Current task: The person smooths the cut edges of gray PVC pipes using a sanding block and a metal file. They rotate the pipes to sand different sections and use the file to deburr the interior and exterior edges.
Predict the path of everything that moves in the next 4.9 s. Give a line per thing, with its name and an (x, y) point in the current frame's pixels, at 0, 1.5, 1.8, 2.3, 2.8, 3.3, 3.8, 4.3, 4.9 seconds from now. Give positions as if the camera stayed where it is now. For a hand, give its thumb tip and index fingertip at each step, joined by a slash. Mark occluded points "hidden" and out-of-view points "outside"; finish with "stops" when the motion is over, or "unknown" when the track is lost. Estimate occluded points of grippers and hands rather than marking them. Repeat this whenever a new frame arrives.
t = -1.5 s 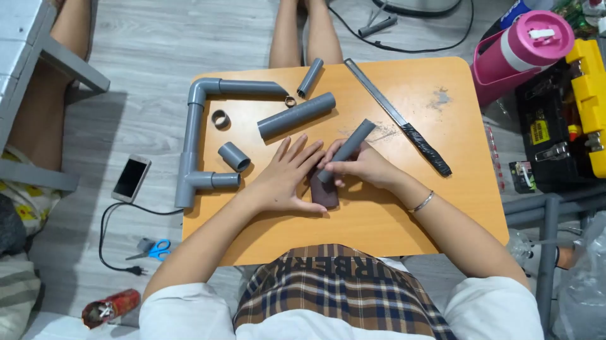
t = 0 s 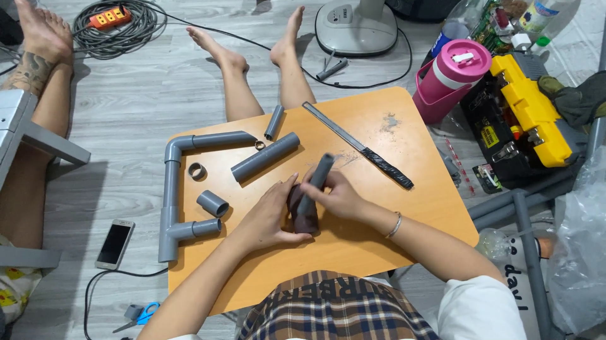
gray PVC pipe: (316, 181) (445, 154) (531, 184) (519, 214) (449, 194) (451, 182) (470, 191) (434, 227) (459, 201)
rolled maroon sandpaper: (304, 213) (368, 122) (310, 94) (331, 147) (327, 136) (314, 134) (316, 148) (318, 156) (311, 161)
left hand: (306, 238)/(295, 173) (395, 185)/(348, 83) (348, 92)/(278, 2) (360, 113)/(352, 86) (361, 116)/(361, 89) (344, 96)/(354, 90) (342, 104)/(358, 106) (344, 102)/(351, 108) (349, 107)/(341, 108)
right hand: (301, 188)/(301, 188) (387, 141)/(409, 86) (439, 132)/(405, 127) (509, 250)/(534, 177) (410, 220)/(430, 170) (396, 190)/(416, 152) (425, 210)/(444, 166) (374, 239)/(386, 206) (414, 207)/(443, 172)

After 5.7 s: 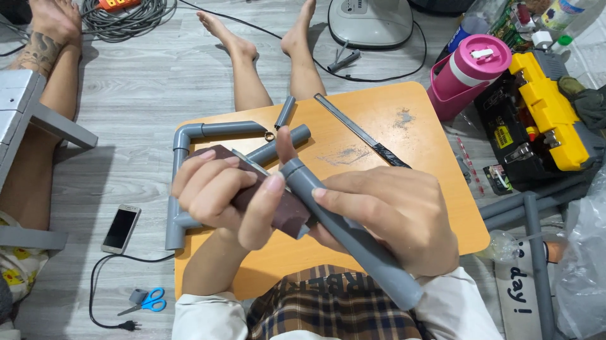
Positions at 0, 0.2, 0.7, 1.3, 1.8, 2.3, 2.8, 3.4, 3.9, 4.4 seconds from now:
gray PVC pipe: (348, 230) (369, 221) (410, 228) (397, 209) (392, 228) (380, 236) (366, 223) (329, 234) (304, 226) (264, 227)
rolled maroon sandpaper: (254, 194) (277, 180) (301, 214) (311, 199) (301, 212) (302, 214) (301, 216) (300, 210) (302, 205) (259, 216)
left hand: (273, 168)/(280, 177) (317, 151)/(316, 140) (320, 249)/(333, 170) (324, 204)/(335, 175) (324, 209)/(333, 179) (323, 197)/(341, 169) (324, 196)/(339, 168) (320, 193)/(344, 170) (326, 223)/(336, 170) (315, 201)/(310, 181)
right hand: (308, 228)/(321, 197) (318, 216)/(339, 184) (351, 232)/(367, 203) (338, 214)/(360, 178) (335, 238)/(352, 196) (369, 258)/(367, 219) (366, 246)/(400, 227) (328, 271)/(319, 245) (305, 241)/(293, 217) (311, 238)/(317, 148)

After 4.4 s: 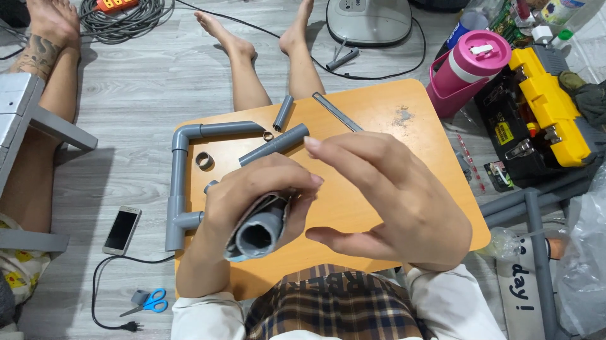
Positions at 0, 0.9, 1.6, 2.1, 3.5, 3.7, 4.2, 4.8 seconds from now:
gray PVC pipe: (262, 227) (199, 188) (190, 206) (197, 205) (211, 194) (212, 196) (188, 202) (189, 195)
rolled maroon sandpaper: (258, 215) (192, 188) (183, 203) (190, 204) (206, 191) (208, 193) (186, 202) (186, 192)
left hand: (313, 200)/(308, 180) (217, 164)/(189, 150) (206, 186)/(174, 176) (224, 184)/(189, 176) (88, 244)/(205, 171) (85, 250)/(205, 179) (55, 274)/(166, 188) (54, 231)/(170, 176)
right hand: (310, 237)/(314, 146) (278, 206)/(287, 184) (278, 220)/(283, 216) (268, 225)/(295, 213) (267, 215)/(290, 202) (272, 220)/(293, 203) (263, 206)/(273, 180) (268, 225)/(280, 208)

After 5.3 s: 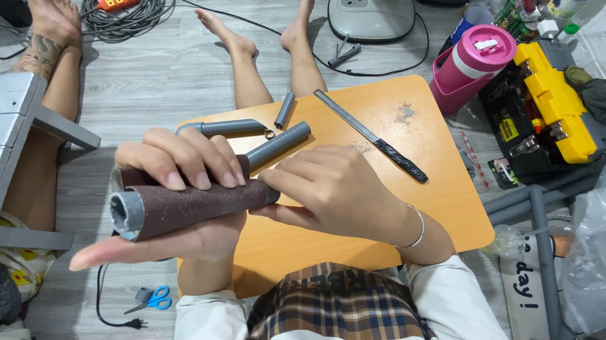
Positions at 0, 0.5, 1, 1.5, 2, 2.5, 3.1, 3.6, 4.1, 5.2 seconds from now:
gray PVC pipe: (195, 203) (196, 198) (191, 202) (181, 194) (189, 189) (187, 203) (212, 180) (217, 182) (213, 181) (235, 174)
rolled maroon sandpaper: (194, 200) (196, 198) (189, 199) (181, 192) (187, 186) (187, 201) (209, 179) (210, 180) (205, 178) (232, 171)
left hand: (84, 281)/(176, 184) (68, 256)/(174, 181) (62, 240)/(168, 175) (61, 261)/(154, 176) (61, 222)/(173, 170) (71, 278)/(156, 186) (105, 227)/(191, 149) (240, 186)/(203, 148) (233, 177)/(210, 153) (270, 156)/(239, 149)
right hand: (259, 204)/(266, 179) (261, 215)/(270, 188) (270, 226)/(272, 229) (252, 205)/(258, 176) (261, 217)/(269, 208) (251, 217)/(255, 184) (259, 204)/(269, 177) (267, 194)/(271, 168) (258, 196)/(269, 172) (242, 193)/(244, 187)

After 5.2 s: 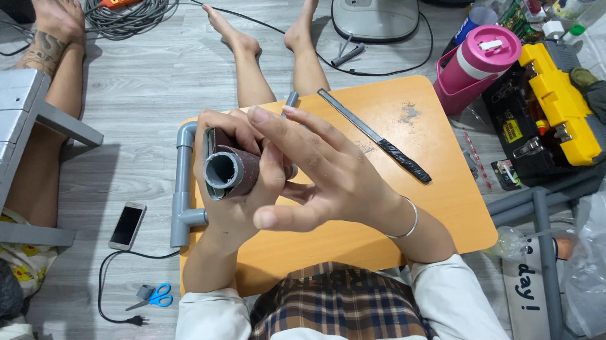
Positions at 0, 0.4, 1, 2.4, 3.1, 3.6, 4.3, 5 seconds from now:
gray PVC pipe: (244, 171) (213, 158) (217, 176) (205, 173) (211, 186) (190, 187) (209, 194) (195, 186)
rolled maroon sandpaper: (241, 168) (208, 156) (212, 174) (205, 168) (210, 181) (191, 180) (208, 187) (194, 180)
left hand: (279, 154)/(248, 146) (223, 122)/(198, 125) (226, 150)/(212, 141) (179, 150)/(180, 138) (225, 170)/(191, 156) (198, 160)/(161, 156) (227, 171)/(188, 163) (196, 154)/(161, 156)
right hand: (249, 190)/(253, 184) (278, 158)/(284, 121) (278, 216)/(283, 198) (273, 204)/(284, 171) (284, 206)/(284, 185) (267, 214)/(268, 167) (278, 217)/(284, 197) (266, 187)/(278, 151)

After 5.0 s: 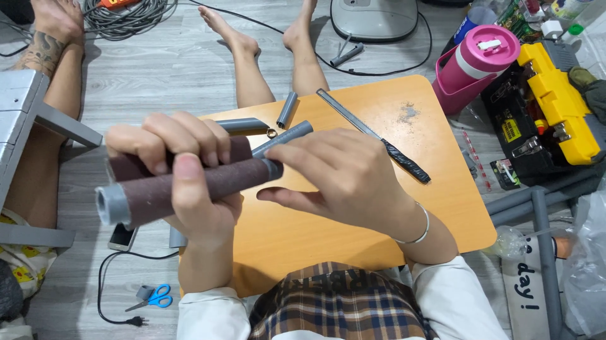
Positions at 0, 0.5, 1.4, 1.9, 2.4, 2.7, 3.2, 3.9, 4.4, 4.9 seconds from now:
gray PVC pipe: (191, 187) (206, 197) (198, 220) (198, 190) (206, 203) (204, 199) (208, 201) (211, 188) (211, 185) (208, 192)
rolled maroon sandpaper: (189, 181) (205, 191) (200, 212) (196, 184) (205, 197) (202, 193) (208, 195) (211, 183) (212, 179) (207, 187)
left hand: (191, 155)/(156, 157) (220, 176)/(184, 166) (222, 221)/(180, 192) (209, 162)/(166, 159) (228, 191)/(182, 174) (221, 173)/(177, 169) (235, 188)/(190, 171) (232, 162)/(187, 156) (229, 156)/(189, 151) (229, 166)/(183, 160)
right hand: (263, 187)/(274, 151) (273, 225)/(287, 198) (282, 232)/(291, 228) (260, 195)/(272, 163) (273, 217)/(280, 187) (265, 194)/(276, 168) (266, 214)/(275, 180) (264, 195)/(280, 165) (270, 196)/(280, 167) (273, 199)/(280, 176)

